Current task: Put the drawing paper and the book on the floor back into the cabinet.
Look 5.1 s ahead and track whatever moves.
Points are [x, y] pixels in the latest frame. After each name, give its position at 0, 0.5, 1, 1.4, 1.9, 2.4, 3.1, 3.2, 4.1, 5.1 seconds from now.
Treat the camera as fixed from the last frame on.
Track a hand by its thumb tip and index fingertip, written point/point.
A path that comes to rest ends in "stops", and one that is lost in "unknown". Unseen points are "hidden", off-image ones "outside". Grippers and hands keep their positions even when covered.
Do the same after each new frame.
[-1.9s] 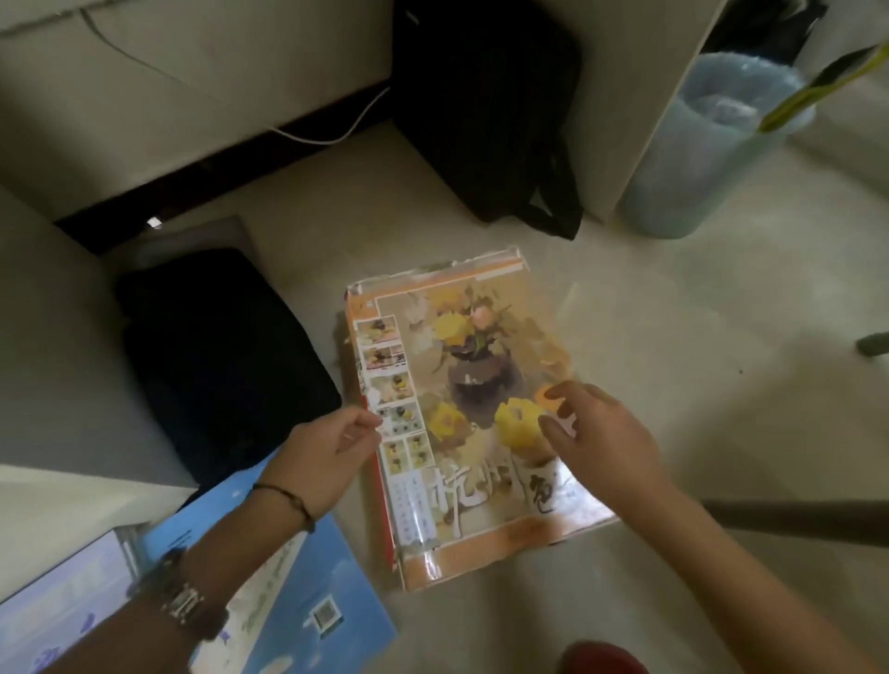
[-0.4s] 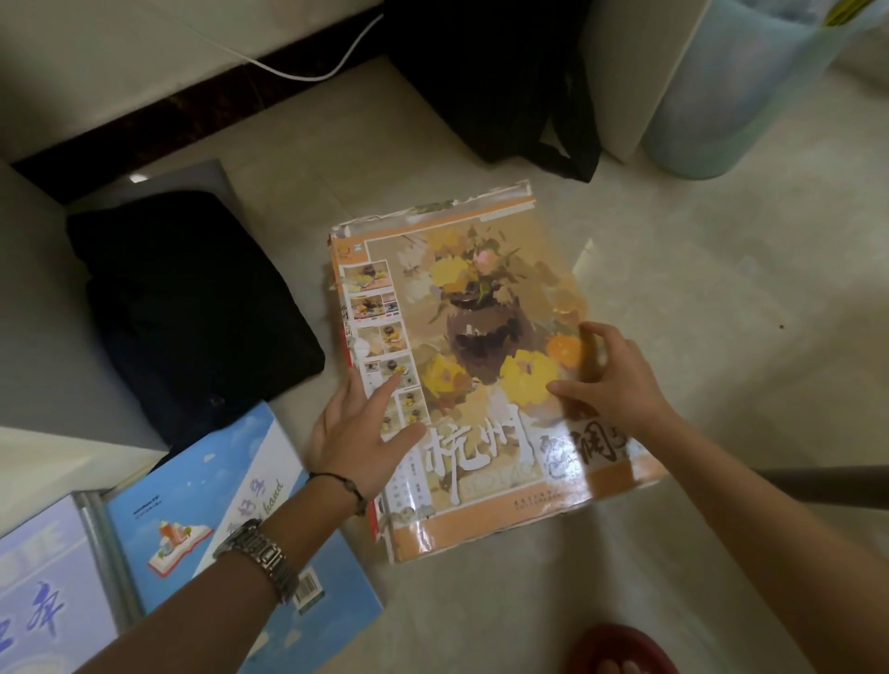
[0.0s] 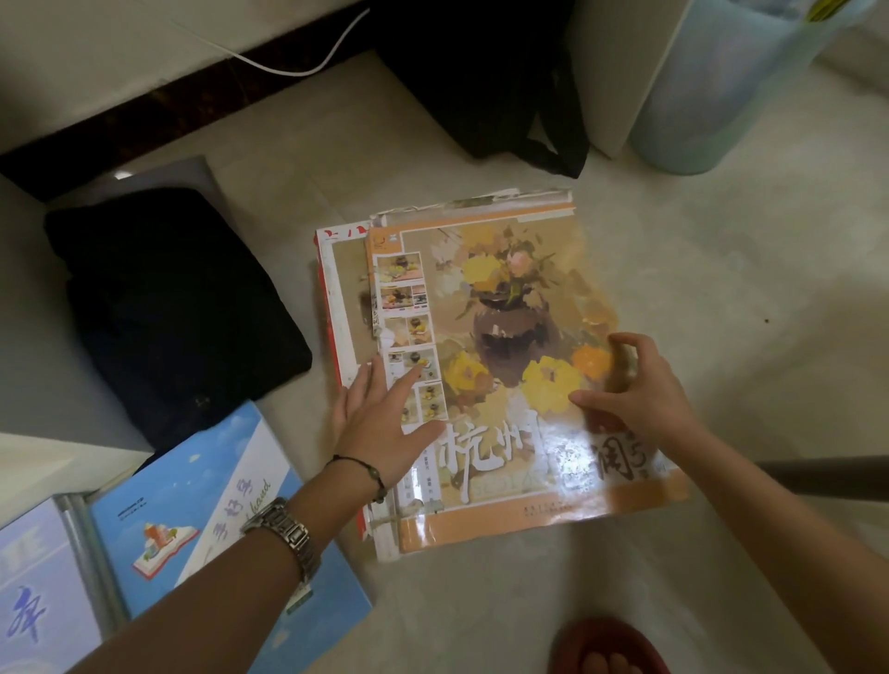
orange art book with flower vase cover: [508, 359] [506, 357] [485, 352] [503, 355] [512, 354] [488, 352] [514, 355] [511, 354] [533, 357] [535, 353]
left hand: [444, 412]/[421, 354] [404, 394]/[367, 344] [401, 403]/[362, 339] [430, 402]/[391, 339] [416, 392]/[379, 334] [409, 395]/[376, 339] [424, 379]/[395, 329] [420, 372]/[392, 326] [464, 375]/[434, 323] [452, 390]/[429, 335]
right hand: [568, 394]/[607, 332] [567, 387]/[594, 322] [546, 380]/[568, 317] [571, 380]/[587, 328] [580, 379]/[595, 330] [565, 366]/[572, 327] [591, 367]/[596, 332] [583, 364]/[590, 331] [607, 372]/[614, 341] [628, 346]/[619, 303]

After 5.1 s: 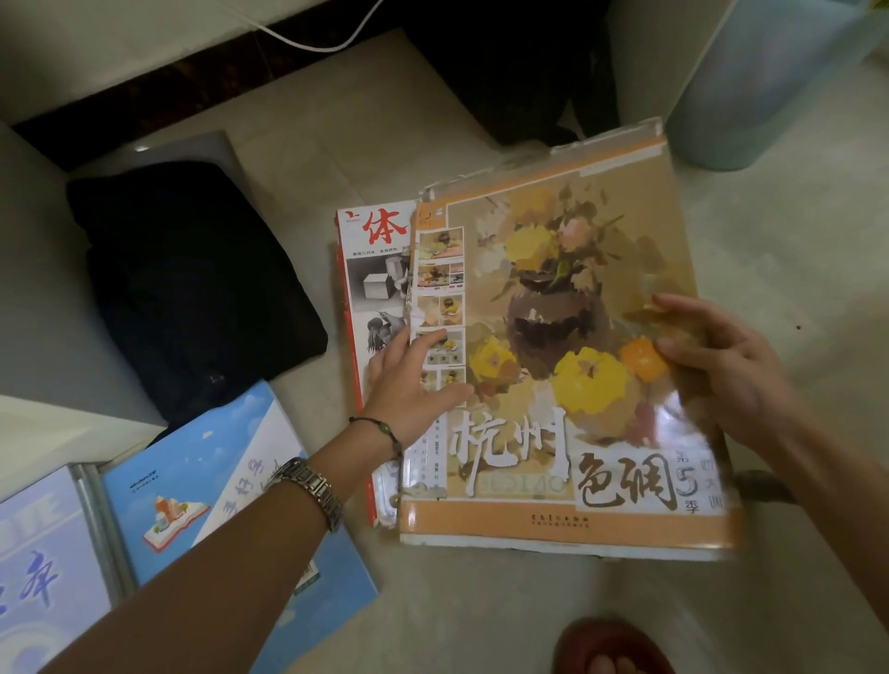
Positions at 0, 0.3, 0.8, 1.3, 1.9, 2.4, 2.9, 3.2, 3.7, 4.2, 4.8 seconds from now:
orange art book with flower vase cover: [558, 347] [584, 368] [582, 383] [581, 382] [578, 384] [556, 397] [381, 493] [265, 607] outside outside outside
left hand: [471, 381]/[449, 324] [494, 376]/[471, 317] [497, 369]/[496, 337] [490, 353]/[488, 313] [497, 379]/[460, 288] [466, 404]/[418, 303] [235, 541]/[164, 380] outside outside outside outside
right hand: [658, 346]/[652, 300] [691, 367]/[679, 334] [673, 396]/[669, 350] [664, 393]/[692, 346] [660, 391]/[693, 346] [647, 380]/[683, 314] [504, 413]/[524, 334] [368, 509]/[401, 375] outside/[129, 556] outside outside

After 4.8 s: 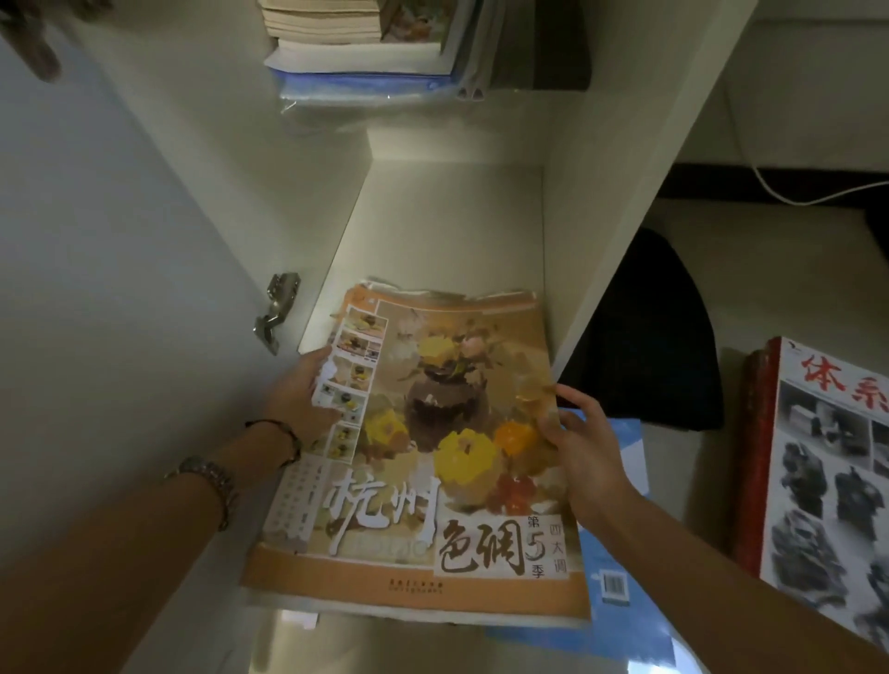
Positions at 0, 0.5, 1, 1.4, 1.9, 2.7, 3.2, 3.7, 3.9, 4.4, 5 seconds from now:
orange art book with flower vase cover: [435, 431] [452, 386] [447, 363] [451, 342] [449, 297] [456, 258] [460, 238] [461, 231] [463, 230] [496, 302] [496, 302]
left hand: [343, 415]/[338, 358] [370, 390]/[366, 355] [345, 415]/[340, 384] [350, 384]/[341, 356] [413, 406]/[412, 380] [417, 351]/[426, 330] [417, 321]/[427, 304] [418, 295]/[427, 280] [425, 309]/[433, 292] [503, 395]/[496, 372] [790, 487]/[778, 466]
right hand: [539, 409]/[550, 386] [543, 390]/[547, 373] [513, 399]/[535, 385] [467, 491]/[450, 444] [491, 436]/[478, 397] [515, 398]/[488, 344] [497, 338]/[476, 294] [495, 316]/[480, 284] [491, 317]/[487, 306] [555, 425]/[554, 393] outside

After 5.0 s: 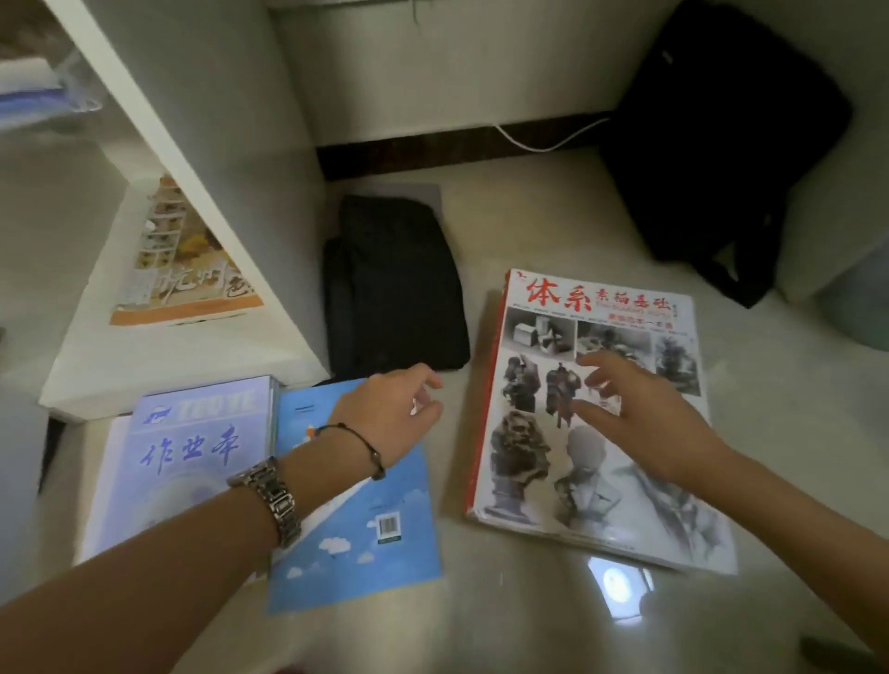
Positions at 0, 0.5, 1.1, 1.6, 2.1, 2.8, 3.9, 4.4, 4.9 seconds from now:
white and red sketch book with plaster busts cover: [603, 410] [575, 406] [570, 407] [530, 423] [518, 432] [524, 436] [536, 466] [430, 488] [362, 512]
left hand: [440, 396]/[443, 380] [519, 421]/[509, 382] [516, 408]/[504, 365] [490, 408]/[480, 380] [470, 417]/[459, 386] [469, 419]/[459, 388] [449, 450]/[436, 386] [261, 515]/[248, 436] [126, 571]/[121, 483]
right hand: [567, 400]/[570, 358] [651, 455]/[684, 412] [681, 446]/[701, 399] [651, 470]/[672, 432] [641, 461]/[669, 430] [640, 456]/[670, 425] [618, 444]/[666, 394] [499, 494]/[532, 433] [401, 518]/[421, 440]

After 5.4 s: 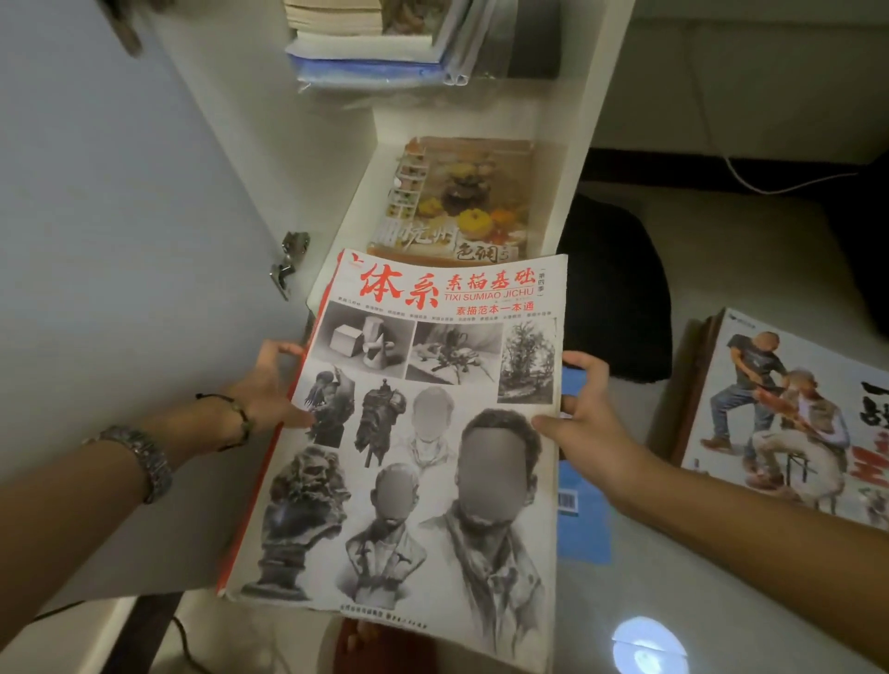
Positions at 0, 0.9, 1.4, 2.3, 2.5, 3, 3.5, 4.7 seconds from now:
white and red sketch book with plaster busts cover: [420, 434] [409, 324] [418, 321] [427, 316] [428, 303] [424, 249] [441, 232] [449, 202]
left hand: [308, 422]/[297, 358] [333, 322]/[325, 288] [344, 324]/[338, 299] [356, 338]/[343, 309] [359, 332]/[345, 302] [382, 348]/[388, 322] [370, 307]/[390, 291] [397, 282]/[401, 265]
right hand: [530, 418]/[553, 358] [482, 320]/[491, 271] [468, 354]/[478, 320] [426, 435]/[423, 398] [431, 401]/[428, 388] [469, 366]/[453, 327] [475, 346]/[459, 315] [474, 279]/[468, 253]

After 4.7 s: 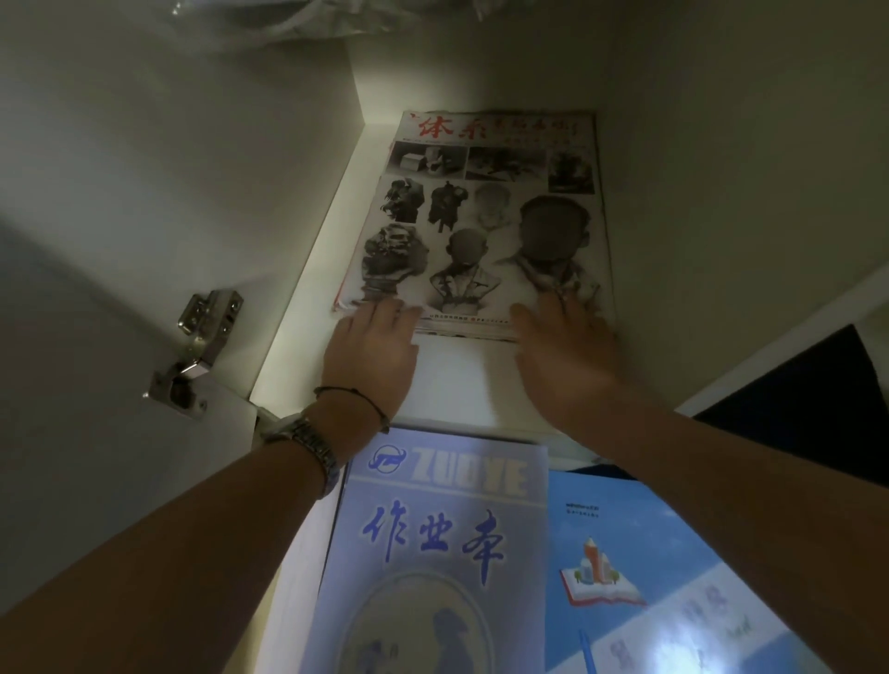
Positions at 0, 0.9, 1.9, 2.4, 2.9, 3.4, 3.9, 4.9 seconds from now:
white and red sketch book with plaster busts cover: [486, 220] [504, 273] [504, 273] hidden hidden hidden hidden hidden
left hand: [400, 355]/[406, 324] outside outside outside outside outside outside outside
right hand: [532, 349]/[518, 302] outside outside outside outside outside outside outside

